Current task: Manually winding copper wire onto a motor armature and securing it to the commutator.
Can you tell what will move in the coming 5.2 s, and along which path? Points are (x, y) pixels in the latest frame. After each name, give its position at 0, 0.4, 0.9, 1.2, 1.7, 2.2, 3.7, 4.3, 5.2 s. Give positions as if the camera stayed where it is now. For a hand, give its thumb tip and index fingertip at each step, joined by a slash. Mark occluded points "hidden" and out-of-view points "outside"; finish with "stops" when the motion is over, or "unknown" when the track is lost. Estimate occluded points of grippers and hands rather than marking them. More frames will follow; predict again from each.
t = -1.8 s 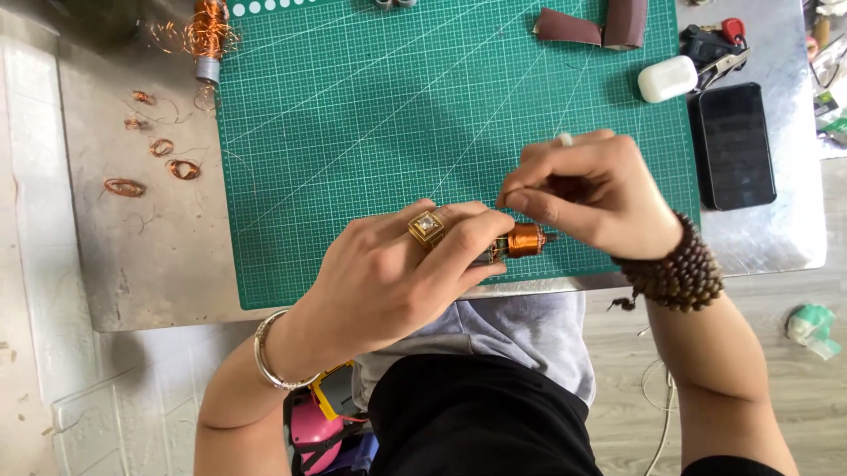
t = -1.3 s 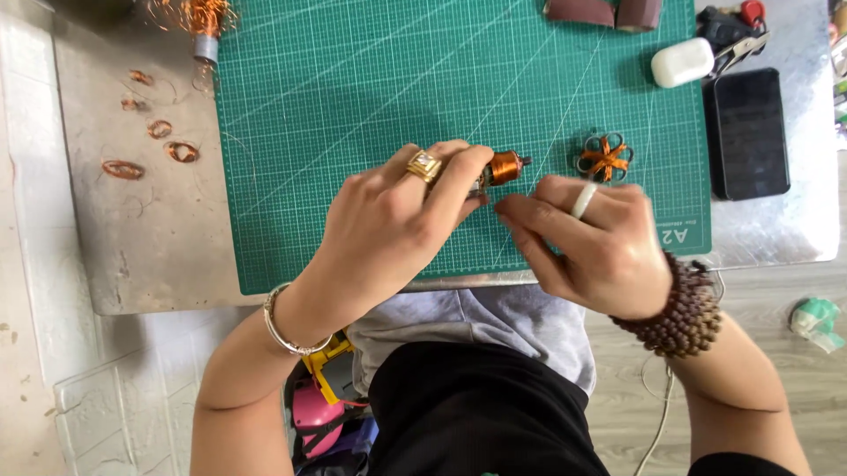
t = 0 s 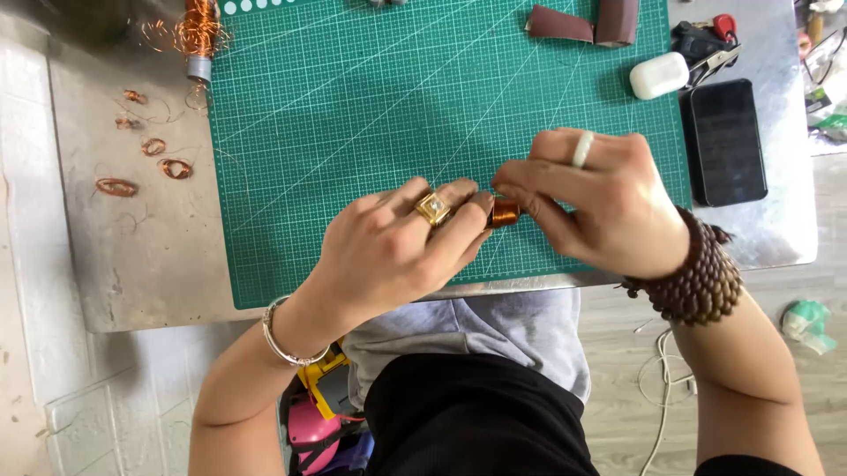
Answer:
motor armature with copper windings: (479, 216) (478, 217) (466, 221) (476, 229) (469, 230) (468, 223) (478, 234) (455, 184) (478, 250)
thin copper wire strand: (495, 189) (489, 187) (490, 210) (494, 200) (491, 200) (485, 195) (486, 199) (476, 214) (487, 217)
left hand: (483, 210)/(471, 213) (488, 235)/(485, 196) (470, 220)/(472, 192) (489, 234)/(476, 205) (486, 247)/(472, 209) (481, 244)/(474, 200) (493, 238)/(484, 211) (459, 194)/(459, 164) (492, 252)/(488, 224)
right hand: (504, 180)/(500, 176) (494, 198)/(481, 202) (497, 221)/(492, 210) (502, 187)/(496, 186) (498, 186)/(495, 191) (494, 209)/(479, 207) (492, 187)/(486, 190) (481, 219)/(477, 218) (496, 206)/(494, 219)

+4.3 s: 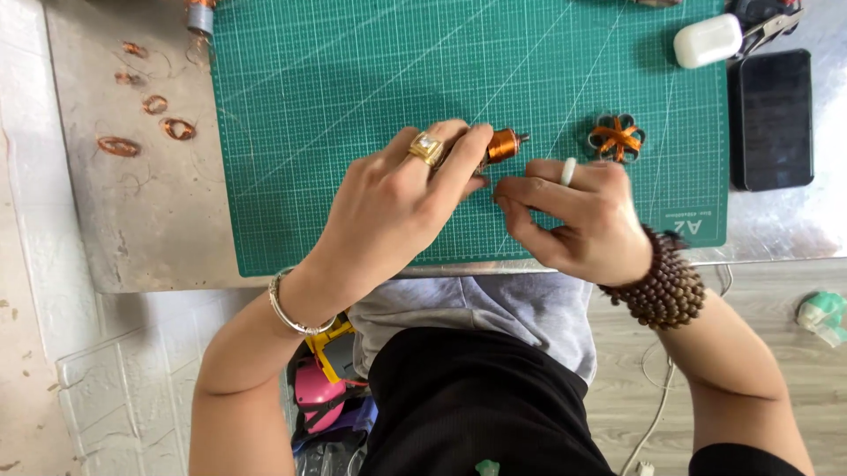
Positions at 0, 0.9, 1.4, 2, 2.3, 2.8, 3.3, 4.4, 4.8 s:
motor armature with copper windings: (474, 155) (496, 229) (481, 221) (379, 184) (322, 187) (388, 176) (433, 135) (499, 196) (492, 163)
thin copper wire strand: (495, 189) (507, 193) (492, 181) (484, 144) (474, 122) (476, 129) (478, 139) (503, 149) (518, 167)
left hand: (477, 166)/(480, 132) (511, 233)/(509, 202) (506, 226)/(493, 197) (421, 190)/(383, 140) (373, 188)/(321, 135) (432, 181)/(402, 128) (478, 160)/(454, 98) (501, 209)/(516, 165) (491, 170)/(499, 134)
right hand: (501, 195)/(496, 194) (518, 181)/(515, 196) (490, 170)/(494, 182) (500, 142)/(501, 151) (516, 124)/(516, 131) (560, 131)/outside (486, 150)/(478, 138) (510, 164)/(506, 163) (525, 178)/(524, 167)

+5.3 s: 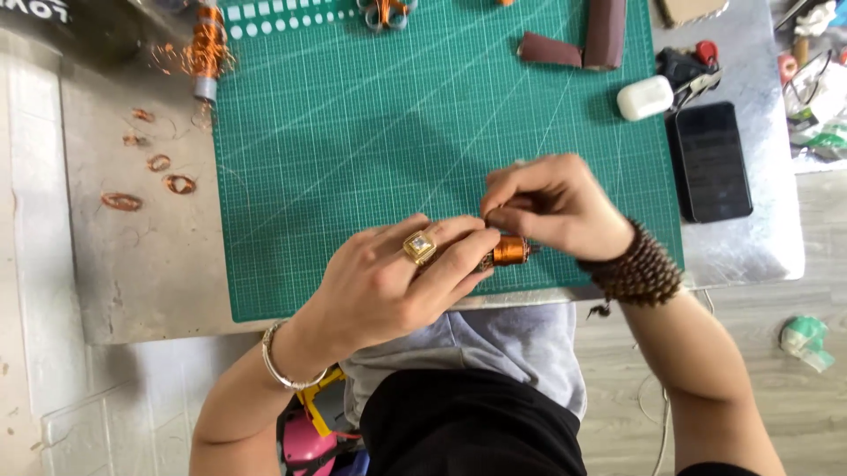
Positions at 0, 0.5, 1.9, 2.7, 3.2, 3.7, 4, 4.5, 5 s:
motor armature with copper windings: (479, 257) (433, 240) (339, 241) (398, 239) (414, 260) (380, 296) (338, 316) (247, 354) (176, 406)
thin copper wire strand: (486, 221) (459, 213) (410, 207) (441, 223) (434, 228) (413, 227) (406, 225) (396, 208) (385, 211)
left hand: (489, 260)/(492, 231) (463, 246)/(448, 215) (364, 252)/(335, 207) (419, 244)/(408, 213) (437, 268)/(422, 236) (391, 317)/(377, 272) (354, 333)/(328, 287) (256, 356)/(231, 312) (205, 397)/(142, 360)
right hand: (487, 217)/(484, 225) (466, 208)/(459, 215) (477, 189)/(472, 193) (442, 227)/(444, 225) (444, 225)/(451, 224) (464, 185)/(477, 187) (484, 167)/(497, 173) (536, 128)/(546, 132) (582, 91)/(593, 101)

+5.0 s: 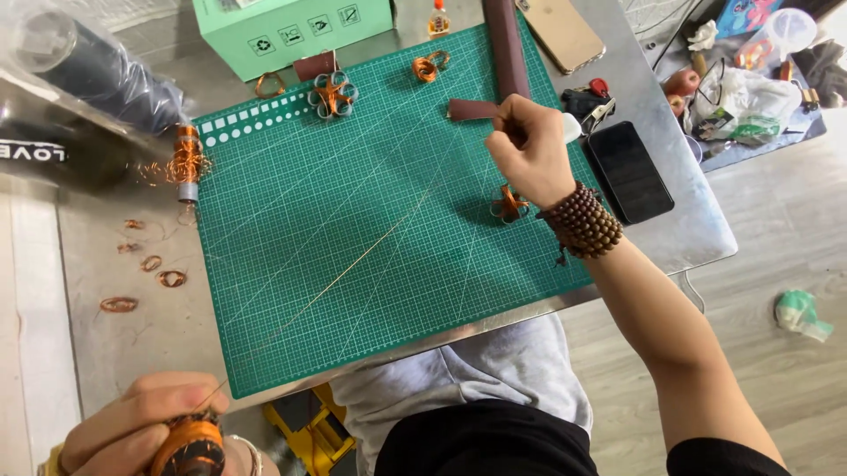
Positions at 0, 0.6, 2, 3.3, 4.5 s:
motor armature with copper windings: (189, 450) (92, 344) (360, 232) (410, 247) (438, 284)
thin copper wire strand: (357, 262) (339, 222) (371, 241) (411, 256) (432, 254)
left hand: (213, 438)/(158, 413) (99, 371)/(88, 321) (385, 246)/(365, 205) (406, 250)/(406, 229) (456, 290)/(432, 259)
right hand: (497, 135)/(507, 141) (537, 145)/(538, 152) (417, 249)/(410, 243) (438, 265)/(433, 259) (445, 250)/(442, 260)

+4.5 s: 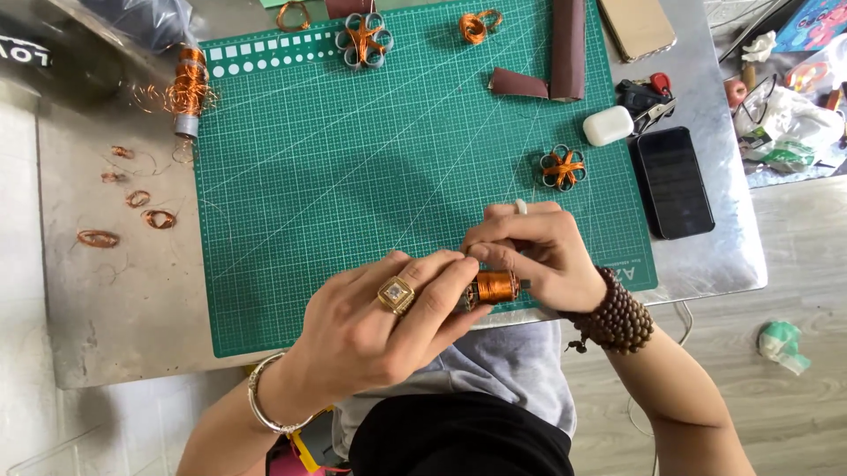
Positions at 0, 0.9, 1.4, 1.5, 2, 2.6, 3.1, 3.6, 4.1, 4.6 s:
motor armature with copper windings: (470, 291) (470, 314) (464, 310) (465, 310) (448, 287) (482, 331) (493, 338) (478, 329) (435, 254) (410, 239)
thin copper wire strand: (467, 254) (498, 242) (546, 244) (537, 251) (498, 280) (508, 238) (510, 248) (481, 259) (460, 251) (439, 243)
left hand: (489, 301)/(469, 262) (495, 325)/(467, 292) (482, 320)/(459, 296) (481, 322)/(461, 295) (456, 275)/(453, 279) (499, 337)/(480, 310) (491, 333)/(489, 331) (488, 334)/(473, 316) (455, 259)/(439, 236) (436, 263)/(422, 218)
right hand: (474, 247)/(467, 257) (530, 189)/(525, 205) (661, 155)/(644, 154) (632, 184)/(614, 132) (522, 287)/(515, 276) (525, 185)/(524, 199) (517, 171)/(515, 174) (480, 210)/(482, 226) (461, 280)/(468, 212) (454, 242)/(450, 247)

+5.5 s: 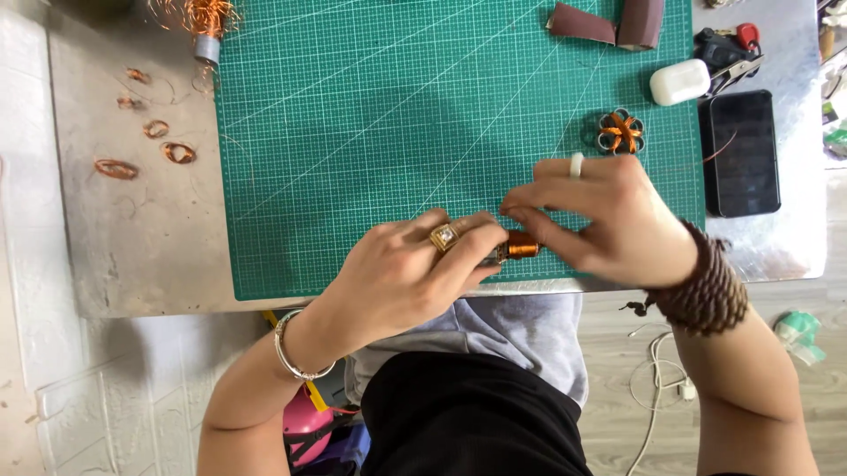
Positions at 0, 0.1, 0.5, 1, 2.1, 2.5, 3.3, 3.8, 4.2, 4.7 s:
motor armature with copper windings: (492, 250) (497, 252) (477, 186) (475, 185) (475, 167) (497, 194) (473, 134) outside outside (478, 67)
thin copper wire strand: (504, 216) (505, 216) (495, 183) (499, 147) (495, 158) (506, 140) (498, 87) outside outside outside
left hand: (493, 260)/(489, 232) (500, 262)/(503, 232) (490, 207)/(484, 162) (478, 196)/(487, 162) (467, 179)/(486, 146) (494, 207)/(514, 170) (476, 138)/(481, 108) (489, 44)/outside outside (492, 86)/(479, 26)
right hand: (513, 210)/(506, 206) (509, 208)/(500, 206) (492, 189)/(483, 187) (515, 145)/(504, 142) (510, 179)/(499, 173) (519, 129)/(498, 131) (509, 97)/(520, 99) outside outside outside

